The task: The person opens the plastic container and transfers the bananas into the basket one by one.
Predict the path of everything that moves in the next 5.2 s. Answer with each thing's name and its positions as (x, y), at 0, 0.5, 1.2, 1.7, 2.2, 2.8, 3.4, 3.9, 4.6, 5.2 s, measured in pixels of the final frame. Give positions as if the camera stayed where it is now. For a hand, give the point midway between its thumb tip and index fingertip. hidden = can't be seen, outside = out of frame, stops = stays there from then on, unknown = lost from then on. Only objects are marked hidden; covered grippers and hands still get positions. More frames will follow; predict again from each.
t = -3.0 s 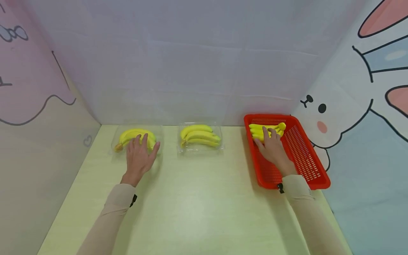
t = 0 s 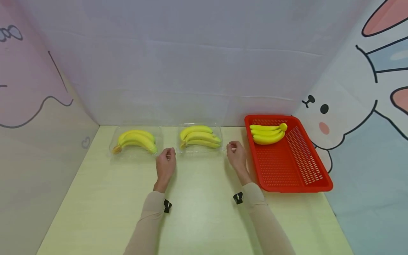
clear plastic clamshell container: (200, 140) (200, 140) (201, 140) (200, 140) (201, 142) (201, 146) (202, 150) (202, 154) (204, 161) (204, 167)
bunch of yellow bananas: (200, 137) (200, 137) (200, 137) (200, 137) (200, 140) (201, 143) (201, 147) (202, 151) (203, 158) (203, 163)
left hand: (173, 149) (176, 150) (179, 152) (179, 153) (179, 156) (179, 160) (179, 165) (179, 169) (180, 177) (180, 184)
right hand: (228, 144) (224, 147) (221, 150) (221, 151) (221, 155) (222, 159) (223, 164) (224, 168) (227, 177) (227, 184)

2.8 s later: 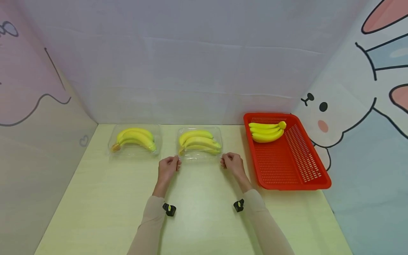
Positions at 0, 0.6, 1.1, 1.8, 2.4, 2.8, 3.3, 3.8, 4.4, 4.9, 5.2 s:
clear plastic clamshell container: (200, 144) (201, 149) (201, 152) (203, 159) (203, 165) (204, 169) (204, 174) (204, 177) stops
bunch of yellow bananas: (200, 141) (200, 146) (201, 149) (202, 156) (202, 161) (203, 165) (203, 169) (204, 172) stops
left hand: (178, 158) (178, 163) (178, 168) (179, 176) (179, 182) (179, 186) (178, 191) (178, 195) (177, 193) (174, 189) (176, 189)
right hand: (221, 157) (222, 162) (223, 167) (226, 175) (226, 182) (227, 186) (228, 192) (228, 195) (230, 190) stops

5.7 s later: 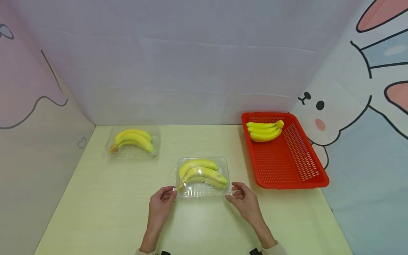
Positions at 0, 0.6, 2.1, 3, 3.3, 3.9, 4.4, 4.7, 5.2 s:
left hand: (175, 190) (175, 191) (175, 191) (175, 189) (175, 189) (173, 185) (172, 181) (171, 176) (173, 171)

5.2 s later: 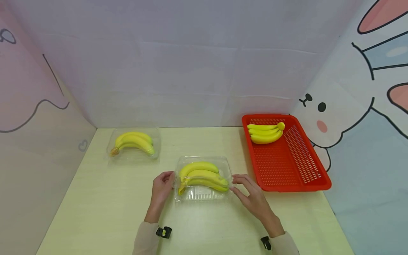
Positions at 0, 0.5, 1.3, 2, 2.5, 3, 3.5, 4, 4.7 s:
right hand: (231, 187) (232, 182) (231, 167) (231, 155) (230, 146) (228, 140) (228, 138) (226, 134) (225, 132)

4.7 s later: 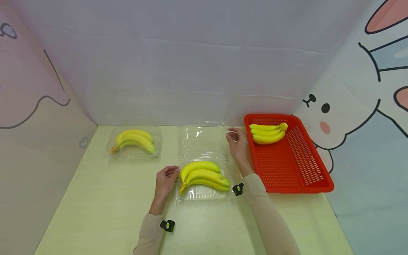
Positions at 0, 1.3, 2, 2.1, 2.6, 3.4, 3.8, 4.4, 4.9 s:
right hand: (227, 132) (225, 139) (225, 143) (225, 144) (224, 146) (223, 144) (219, 144) (213, 148) (206, 156)

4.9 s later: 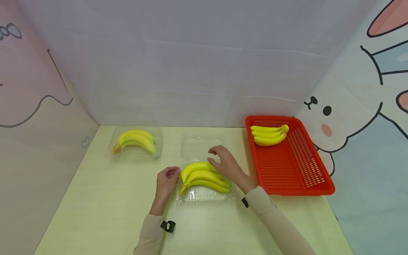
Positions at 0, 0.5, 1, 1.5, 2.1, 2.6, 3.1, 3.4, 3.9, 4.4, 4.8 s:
right hand: (207, 156) (200, 166) (194, 173) (189, 181) (186, 188) (183, 191) (181, 192) (180, 192) (182, 189) (185, 186) (189, 183)

